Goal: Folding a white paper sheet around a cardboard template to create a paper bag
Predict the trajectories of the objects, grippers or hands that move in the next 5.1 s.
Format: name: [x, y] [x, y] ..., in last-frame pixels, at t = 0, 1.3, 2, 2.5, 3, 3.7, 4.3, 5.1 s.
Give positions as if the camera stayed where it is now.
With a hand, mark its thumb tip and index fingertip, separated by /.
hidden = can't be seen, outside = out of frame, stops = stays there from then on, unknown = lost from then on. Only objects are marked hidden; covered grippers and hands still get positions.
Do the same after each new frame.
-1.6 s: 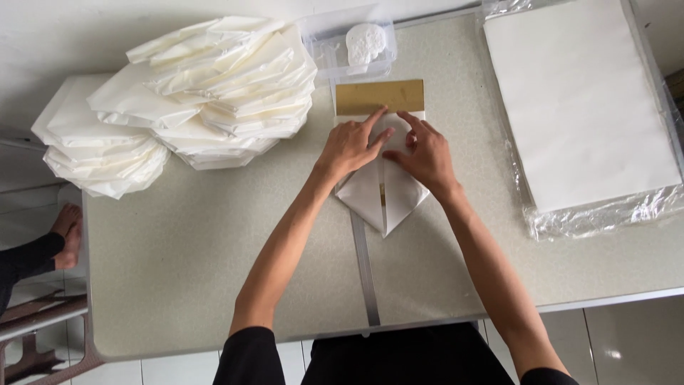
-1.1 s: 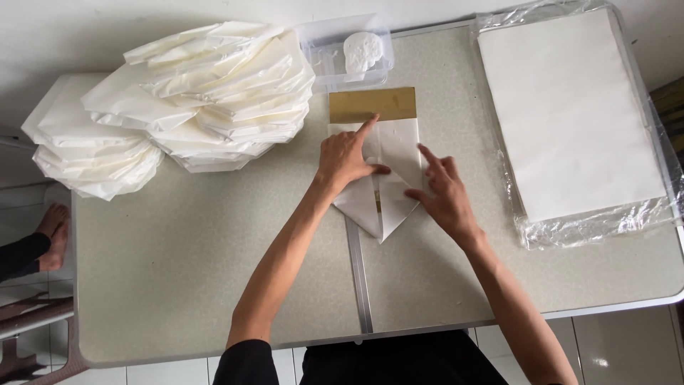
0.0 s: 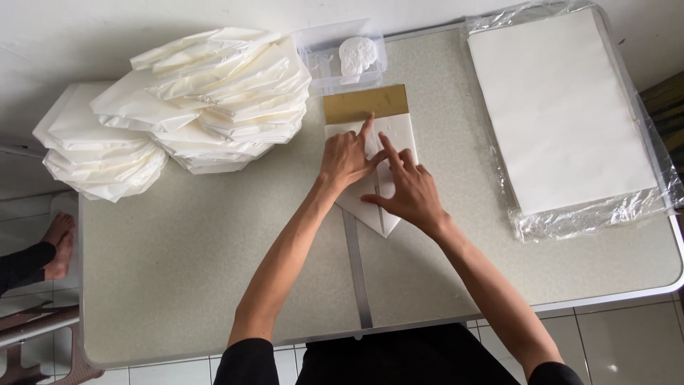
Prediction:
white paper bag: [374, 171] [373, 166] [370, 169] [369, 166] [370, 166] [369, 164] [369, 163] [368, 158]
left hand: [391, 155]/[372, 117] [367, 162]/[360, 127] [357, 174]/[354, 168] [356, 183]/[355, 176] [357, 189]/[354, 186] [358, 192]/[362, 185] [383, 233]/[376, 230] [375, 191]/[374, 191]
right hand: [361, 201]/[382, 135] [384, 237]/[396, 161] [386, 182]/[389, 171] [390, 179]/[389, 175] [386, 185]/[389, 182] [389, 195]/[377, 198] [389, 199]/[377, 199] [380, 196]/[380, 195]

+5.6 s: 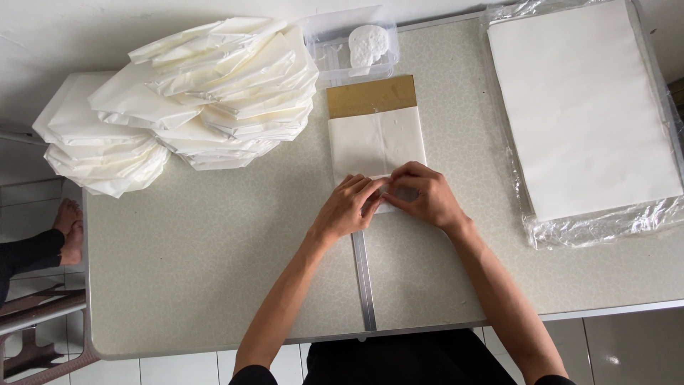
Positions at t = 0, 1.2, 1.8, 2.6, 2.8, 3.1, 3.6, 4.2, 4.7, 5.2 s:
white paper bag: [379, 159] [379, 156] [378, 162] [373, 172] [374, 165] [375, 167] [393, 163] [378, 141] [365, 146] [368, 144]
yellow-brown cardboard template: [371, 97] [371, 97] [371, 97] [371, 97] [371, 97] [354, 107] [375, 89] [366, 52] [342, 67] [331, 72]
left hand: [384, 198]/[393, 180] [384, 208]/[376, 206] [386, 213]/[377, 209] [386, 227]/[389, 205] [386, 216]/[389, 218] [389, 217]/[393, 221] [392, 212]/[392, 192] [369, 195]/[362, 198] [362, 196]/[355, 200] [363, 194]/[360, 205]
right hand: [387, 196]/[390, 191] [391, 203]/[378, 184] [405, 184]/[409, 171] [409, 174]/[423, 160] [424, 159]/[429, 150] [417, 164]/[417, 169] [431, 173]/[437, 161] [435, 158]/[425, 145] [387, 201]/[403, 140] [393, 198]/[411, 136]

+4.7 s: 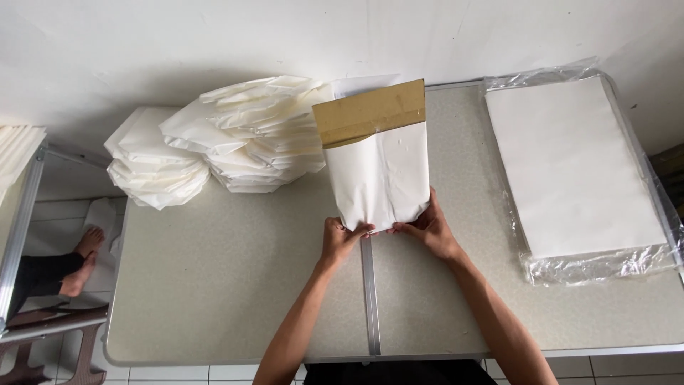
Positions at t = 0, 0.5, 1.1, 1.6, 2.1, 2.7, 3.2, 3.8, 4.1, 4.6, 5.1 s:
white paper bag: [379, 182] [382, 181] [389, 176] [388, 189] [369, 206] [378, 200] [381, 198] [383, 200] [387, 200] [386, 202] [397, 200]
yellow-brown cardboard template: [371, 113] [365, 115] [373, 108] [372, 130] [306, 181] [314, 181] [318, 184] [321, 186] [325, 192] [323, 194] [312, 195]
left hand: [374, 226]/[367, 229] [375, 223]/[371, 234] [365, 217]/[367, 233] [376, 229]/[369, 226] [315, 206]/[310, 197] [317, 203]/[314, 194] [314, 206]/[308, 197] [319, 209]/[312, 202] [328, 212]/[317, 208] [323, 205]/[316, 208] [285, 208]/[279, 208]
right hand: [395, 230]/[412, 179] [401, 229]/[419, 177] [400, 230]/[427, 175] [406, 223]/[426, 189] [419, 221]/[420, 186] [409, 218]/[425, 172] [412, 214]/[413, 199] [419, 216]/[418, 210] [424, 204]/[420, 198] [425, 207]/[420, 203] [435, 205]/[432, 205]

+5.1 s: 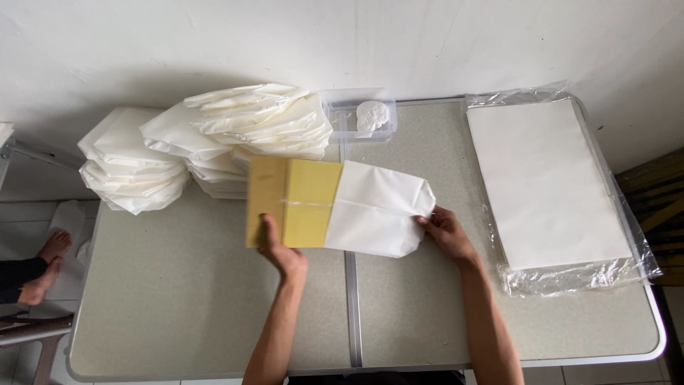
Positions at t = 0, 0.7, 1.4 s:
white paper bag: [379, 210] [446, 162] [443, 161]
yellow-brown cardboard template: [295, 203] [330, 225] [380, 225]
left hand: [267, 216]/[261, 216] [291, 206]/[272, 200] [342, 229]/[360, 210]
right hand: [417, 215]/[413, 215] [478, 192]/[485, 178] [476, 191]/[480, 179]

